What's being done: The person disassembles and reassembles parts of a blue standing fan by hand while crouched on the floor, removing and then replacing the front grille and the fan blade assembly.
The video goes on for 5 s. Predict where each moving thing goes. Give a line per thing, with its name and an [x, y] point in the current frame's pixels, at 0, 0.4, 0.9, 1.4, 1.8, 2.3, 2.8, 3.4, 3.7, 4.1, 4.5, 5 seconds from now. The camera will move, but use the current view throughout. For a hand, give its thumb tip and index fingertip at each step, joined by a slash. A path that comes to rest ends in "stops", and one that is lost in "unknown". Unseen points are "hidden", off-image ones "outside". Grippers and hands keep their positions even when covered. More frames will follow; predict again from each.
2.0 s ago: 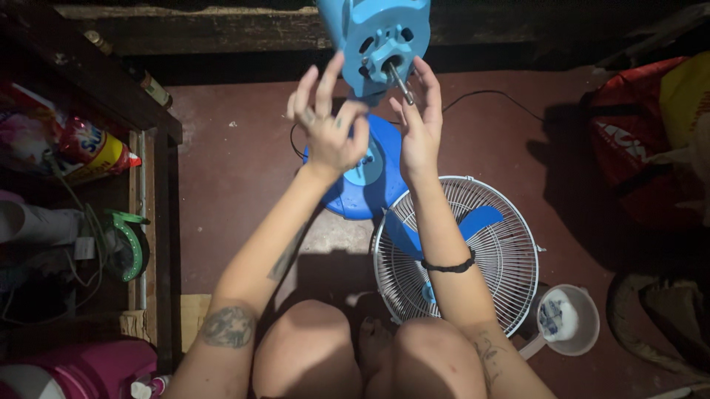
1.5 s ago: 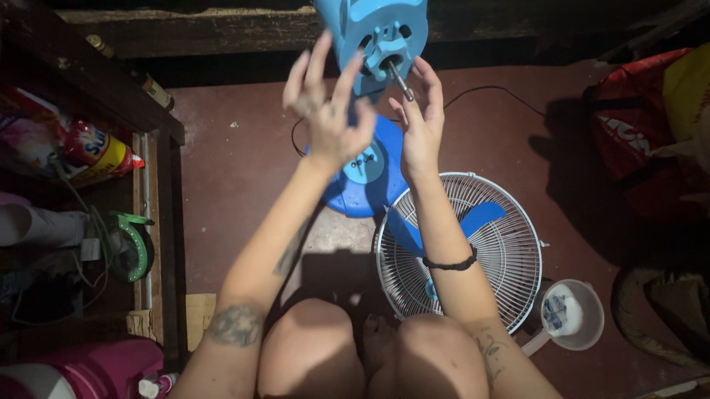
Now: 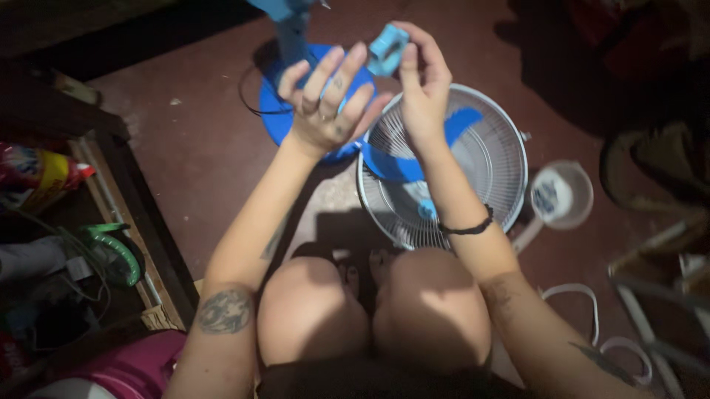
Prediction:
light blue star-shaped lock nut: [387, 51] [442, 156] [429, 143] stops
white rear wire grille with open hub: [440, 171] [440, 171] [456, 163] [447, 163] [431, 161] [404, 166] [319, 199] [270, 177] [281, 193] [313, 157] [337, 38] outside
white front wire grille: [442, 168] [442, 168] [442, 168] [444, 163] [430, 158] [475, 140] [479, 110] [467, 103] [468, 114] [468, 108] stops
blue three-blade fan propeller: [427, 164] [427, 164] [427, 164] [435, 164] [423, 160] [465, 135] [473, 97] [459, 96] [459, 106] [460, 97] stops
left hand: [374, 90]/[363, 88] [378, 155]/[363, 142] [372, 167]/[382, 162] [365, 165]/[379, 166] [343, 157]/[369, 158] [331, 170]/[329, 154] [223, 235]/[227, 213] [160, 264]/[160, 220] [164, 275]/[164, 224] [163, 244]/[174, 199] [181, 155]/[178, 119] [156, 115]/[158, 73]
right hand: [408, 53]/[398, 35] [455, 152]/[452, 146] [486, 158]/[502, 145] [524, 137]/[548, 135] [518, 127]/[520, 126] [576, 113]/[574, 112] [572, 109]/[575, 110] [548, 109]/[553, 110] [536, 113]/[565, 112] [481, 104]/[462, 67] outside outside

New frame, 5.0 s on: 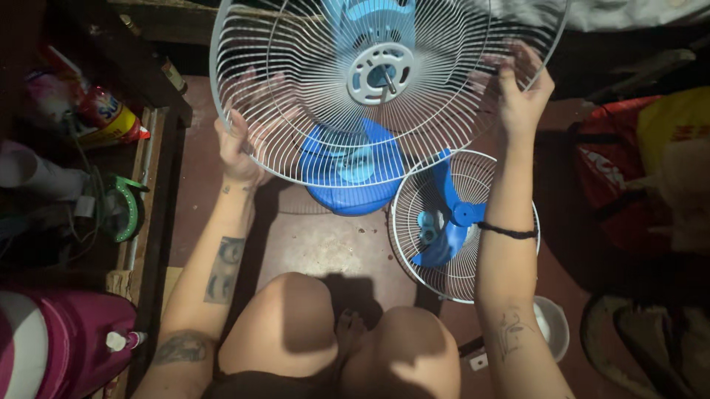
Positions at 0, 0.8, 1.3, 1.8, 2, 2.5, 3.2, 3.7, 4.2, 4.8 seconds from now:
white rear wire grille with open hub: [380, 74] [382, 41] [395, 43] [392, 45] [386, 43] [396, 48] [370, 80] [383, 74] stops
blue fan stand with motor: [353, 124] [353, 124] [353, 124] [353, 124] [353, 124] [362, 126] [357, 137] [352, 135] [351, 127] [350, 140]
left hand: [232, 113]/[250, 88] [229, 49]/[257, 25] outside outside [227, 0]/outside [356, 103]/[359, 95] [377, 112]/[379, 103] [372, 117]/[375, 105] [366, 123]/[370, 109] [308, 111]/[310, 87]
right hand: [505, 61]/[513, 43] [494, 50]/[503, 38] [468, 91]/[475, 80] [463, 94]/[470, 85] [463, 92]/[470, 82] [468, 93]/[475, 84] [456, 131]/[464, 126] [453, 139]/[461, 132] [444, 141]/[453, 135] [443, 139]/[454, 132]

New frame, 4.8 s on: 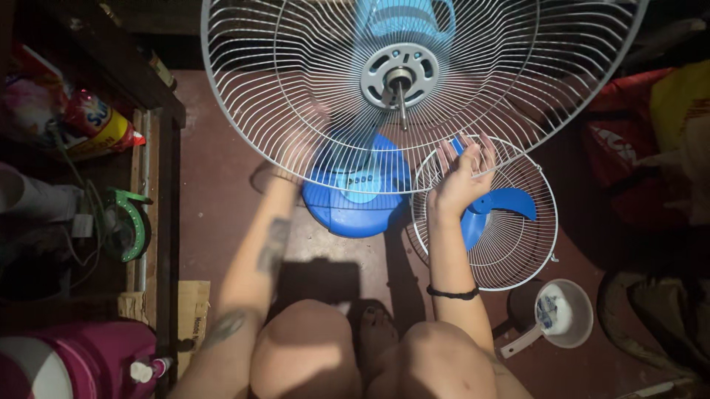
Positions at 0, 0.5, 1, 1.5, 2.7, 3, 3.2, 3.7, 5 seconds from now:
light blue star-shaped lock nut: [460, 223] [460, 223] [460, 223] [460, 223] [460, 223] [452, 206] [447, 207] [449, 215] [409, 107]
white rear wire grille with open hub: [399, 76] [400, 78] [396, 76] [400, 78] [402, 98] [401, 104] [406, 96] [411, 85] [411, 87]
left hand: [332, 132]/[330, 102] [394, 132]/[405, 85] [398, 102]/[403, 90] [398, 112]/[402, 90] [399, 110]/[408, 96] [405, 111]/[410, 102] [404, 110]/[409, 99] [406, 114]/[408, 98] [383, 109]/[373, 74]
right hand: [476, 146]/[485, 136] [474, 149]/[484, 139] [477, 152]/[483, 143] [394, 117]/[421, 75] [515, 189]/[530, 181] [448, 204]/[457, 195] [440, 206]/[450, 194] [446, 225]/[462, 203] [387, 117]/[472, 104]

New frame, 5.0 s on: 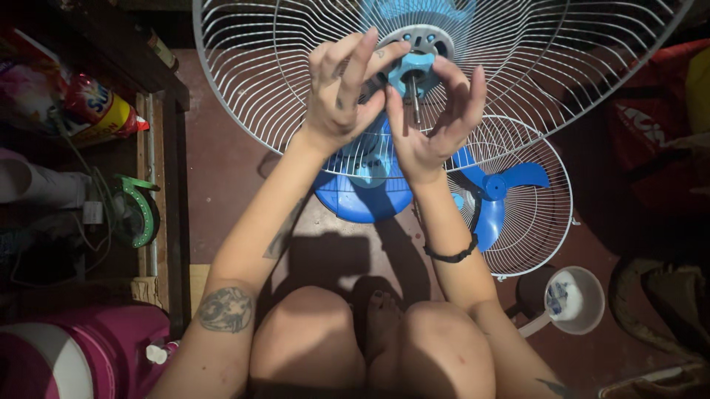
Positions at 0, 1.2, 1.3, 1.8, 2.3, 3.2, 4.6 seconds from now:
left hand: [386, 81]/[373, 38] [397, 94]/[405, 49] [400, 94]/[411, 46] [398, 98]/[398, 45] [394, 93]/[396, 46] [397, 97]/[393, 57] [386, 80]/[404, 34]
right hand: [389, 90]/[481, 71] [421, 91]/[440, 66] [417, 93]/[440, 68] [397, 97]/[434, 73] [395, 94]/[435, 53] [414, 93]/[435, 51] [384, 80]/[424, 42]

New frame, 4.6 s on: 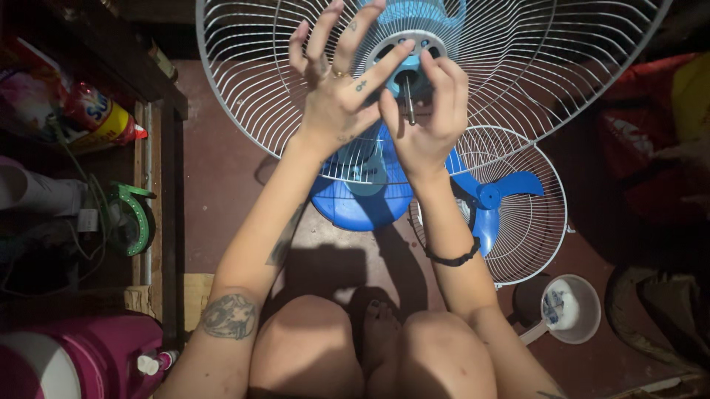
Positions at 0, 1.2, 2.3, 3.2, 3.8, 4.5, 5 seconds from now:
left hand: [386, 90]/[405, 47] [377, 87]/[385, 56] [377, 82]/[394, 33] [382, 95]/[394, 40] [392, 95]/[395, 38] [383, 107]/[394, 42] [385, 110]/[394, 49]
right hand: [385, 90]/[424, 55] [380, 93]/[450, 53] [382, 95]/[415, 59] [387, 100]/[460, 61] [370, 113]/[420, 106] [370, 132]/[429, 95] [413, 146]/[436, 98]

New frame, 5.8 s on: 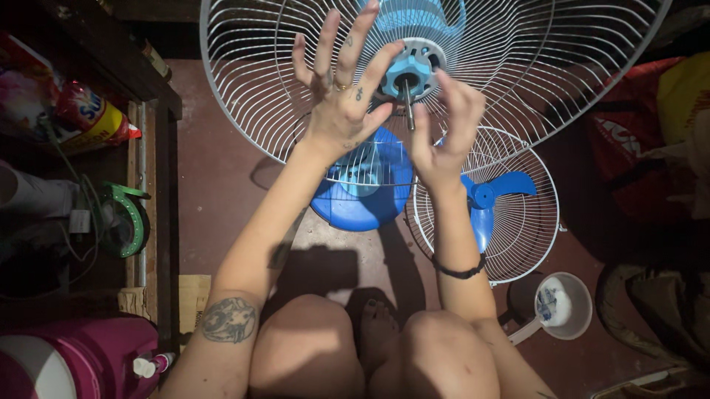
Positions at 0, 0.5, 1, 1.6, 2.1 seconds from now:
left hand: [390, 113]/[398, 51] [381, 93]/[394, 44] [394, 102]/[395, 45] stops
right hand: [417, 109]/[441, 76] [379, 92]/[427, 57] [384, 106]/[430, 65] [377, 91]/[423, 70] [400, 96]/[422, 61]

